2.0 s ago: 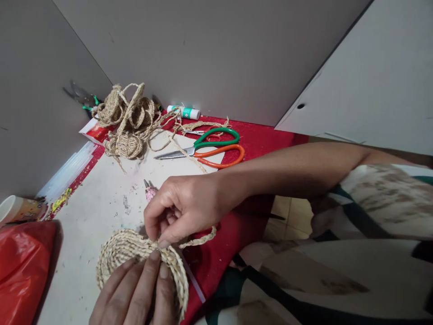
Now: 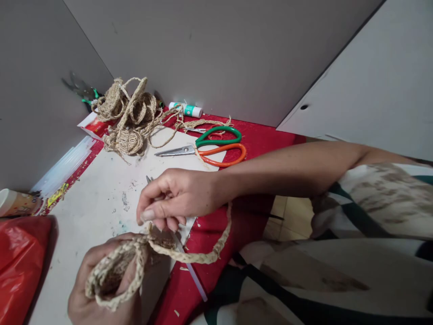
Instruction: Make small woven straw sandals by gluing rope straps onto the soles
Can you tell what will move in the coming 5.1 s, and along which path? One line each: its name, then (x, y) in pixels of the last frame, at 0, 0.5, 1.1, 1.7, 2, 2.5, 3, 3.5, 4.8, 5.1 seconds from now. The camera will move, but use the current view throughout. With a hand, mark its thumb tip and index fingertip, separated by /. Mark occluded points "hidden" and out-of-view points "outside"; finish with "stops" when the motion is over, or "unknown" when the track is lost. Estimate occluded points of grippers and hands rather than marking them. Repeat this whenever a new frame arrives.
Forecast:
small woven straw sandal: (122, 269) (143, 258) (138, 253) (140, 252) (143, 255) (146, 257) (143, 256) (135, 250) (146, 253) (149, 254)
braided straw rope strand: (206, 257) (198, 243) (182, 226) (178, 227) (185, 227) (190, 235) (187, 237) (176, 229) (188, 217) (206, 223)
left hand: (140, 246)/(127, 246) (136, 235)/(127, 219) (125, 232)/(121, 212) (127, 231)/(123, 213) (137, 233)/(132, 211) (137, 232)/(132, 214) (135, 235)/(130, 213) (126, 230)/(121, 211) (125, 238)/(123, 211) (138, 233)/(133, 210)
right hand: (144, 220)/(141, 224) (149, 227)/(139, 232) (138, 207)/(141, 209) (139, 217)/(135, 216) (143, 226)/(141, 221) (149, 234)/(137, 232) (145, 241)/(137, 234) (141, 235)/(129, 226) (137, 218)/(154, 235) (150, 234)/(168, 239)

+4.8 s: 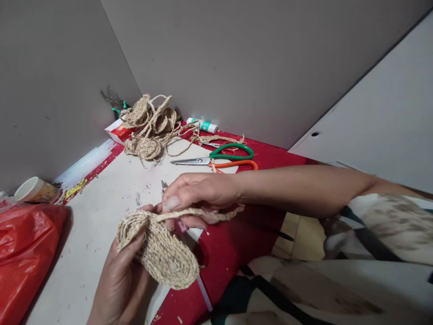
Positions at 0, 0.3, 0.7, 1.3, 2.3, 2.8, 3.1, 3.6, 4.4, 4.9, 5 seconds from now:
small woven straw sandal: (158, 249) (164, 248) (169, 254) (177, 256) (162, 249) (150, 243) (132, 234) (99, 232) (86, 241) (112, 241) (118, 241)
braided straw rope strand: (206, 216) (220, 225) (228, 223) (234, 225) (216, 229) (203, 222) (157, 206) (136, 198) (111, 197) (117, 205) (138, 201)
pink hot glue gun: (183, 225) (183, 225) (183, 225) (183, 225) (183, 225) (183, 225) (183, 225) (177, 209) (178, 180) (175, 201) (174, 217)
left hand: (142, 231)/(140, 208) (155, 227)/(149, 208) (158, 231)/(154, 214) (178, 240)/(175, 225) (163, 233)/(151, 214) (142, 227)/(131, 210) (123, 218)/(116, 206) (90, 217)/(83, 204) (70, 223)/(58, 209) (103, 222)/(90, 206) (108, 220)/(97, 205)
right hand: (163, 209)/(173, 229) (168, 229)/(184, 235) (181, 228)/(193, 236) (193, 234)/(204, 221) (163, 223)/(167, 223) (159, 219)/(175, 216) (180, 176)/(197, 182) (192, 223)/(184, 218) (201, 199)/(182, 200) (182, 236)/(200, 215) (179, 246)/(196, 220)

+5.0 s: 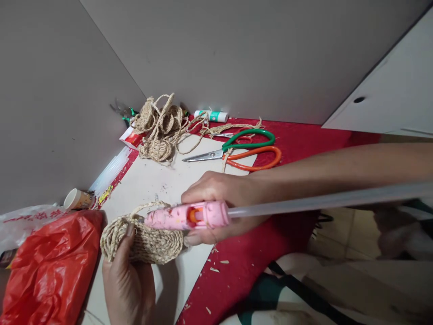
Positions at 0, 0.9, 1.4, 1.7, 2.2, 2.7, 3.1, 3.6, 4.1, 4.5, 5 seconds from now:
small woven straw sandal: (143, 240) (150, 241) (150, 242) (150, 243) (146, 243) (143, 246) (141, 248) (141, 247) (159, 251) (172, 246) (176, 247)
braided straw rope strand: (156, 203) (165, 205) (166, 205) (166, 205) (155, 208) (165, 211) (173, 213) (183, 216) (213, 216) (201, 239) (203, 240)
pink hot glue gun: (189, 217) (186, 225) (188, 225) (188, 224) (192, 211) (194, 199) (190, 203) (181, 182) (186, 175) (189, 172) (189, 172)
left hand: (132, 223)/(122, 211) (142, 226)/(131, 213) (139, 227)/(131, 214) (138, 226)/(131, 214) (137, 229)/(127, 215) (147, 232)/(131, 225) (151, 236)/(135, 235) (142, 235)/(127, 221) (157, 238)/(149, 232) (172, 237)/(166, 227) (176, 237)/(170, 228)
right hand: (193, 247)/(209, 220) (191, 240)/(206, 222) (191, 243)/(205, 223) (192, 245)/(205, 222) (195, 244)/(220, 224) (196, 231)/(220, 224) (194, 232)/(225, 210) (187, 194)/(199, 187) (182, 196)/(187, 199) (186, 232)/(194, 231) (188, 234)/(197, 232)

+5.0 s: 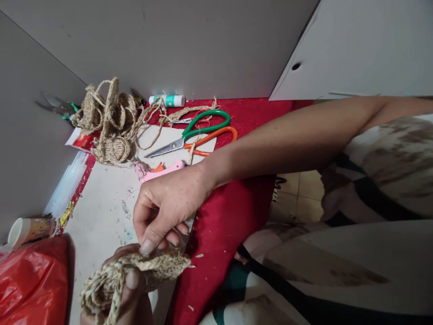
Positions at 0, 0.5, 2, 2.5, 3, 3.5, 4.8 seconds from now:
small woven straw sandal: (134, 275) (140, 265) (116, 273) (119, 285) (110, 290) (121, 267) (132, 251)
braided straw rope strand: (162, 259) (165, 245) (115, 256) (116, 251) (102, 278) (98, 255) (155, 204)
left hand: (136, 261)/(133, 247) (135, 250)/(125, 237) (99, 264)/(90, 250) (102, 285)/(86, 274) (98, 277)/(93, 264) (108, 268)/(101, 251) (117, 246)/(116, 242)
right hand: (142, 258)/(155, 250) (140, 249)/(152, 239) (119, 260)/(130, 251) (122, 247)/(121, 249) (105, 278)/(114, 275) (103, 254)/(103, 259) (115, 229)/(116, 227)

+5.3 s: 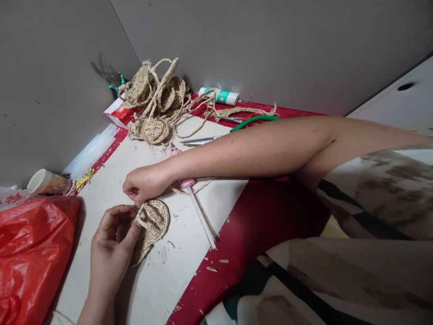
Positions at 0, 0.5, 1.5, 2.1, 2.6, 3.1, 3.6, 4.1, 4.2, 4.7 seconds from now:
small woven straw sandal: (150, 229) (158, 235) (165, 243) (163, 239) (162, 239) (132, 236) (132, 229) (134, 228) (134, 228) (139, 227)
braided straw rope strand: (179, 191) (181, 194) (186, 199) (185, 199) (185, 198) (163, 188) (156, 187) (154, 185) (157, 186) (160, 187)
green and orange handled scissors: (231, 133) (231, 133) (231, 133) (231, 133) (231, 133) (231, 133) (231, 133) (236, 141) (234, 140) (238, 172)
left hand: (141, 220)/(132, 211) (147, 221)/(137, 216) (149, 234)/(141, 233) (150, 233)/(149, 227) (147, 233)/(146, 229) (117, 222)/(112, 224) (120, 229)/(114, 225) (121, 232)/(116, 230) (120, 232)/(117, 233) (122, 235)/(121, 234)

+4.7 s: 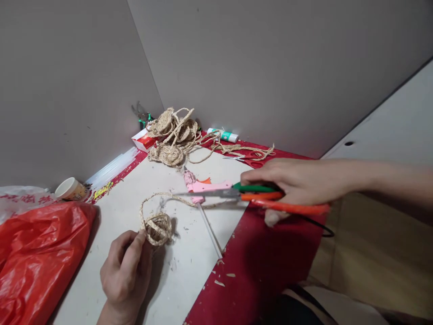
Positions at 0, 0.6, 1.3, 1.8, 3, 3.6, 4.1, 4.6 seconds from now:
small woven straw sandal: (157, 231) (164, 234) (166, 232) (167, 233) (142, 237) (162, 251) (172, 252) (174, 273)
braided straw rope strand: (177, 199) (172, 197) (173, 195) (174, 195) (188, 205) stops
green and orange handled scissors: (244, 193) (204, 202) (203, 207) (204, 206) (191, 172) (208, 155) stops
left hand: (141, 237)/(143, 233) (148, 245)/(154, 239) (149, 245)/(157, 236) (151, 243)/(158, 234) (128, 229)/(119, 220) (151, 230)/(143, 229) (161, 239)/(155, 235) (165, 261)/(150, 246)
right hand: (259, 222)/(259, 203) (214, 216)/(216, 199) (194, 194)/(215, 197) (202, 204)/(220, 202) (196, 171)/(202, 169) (217, 166)/(215, 159) (233, 190)/(221, 190) unknown

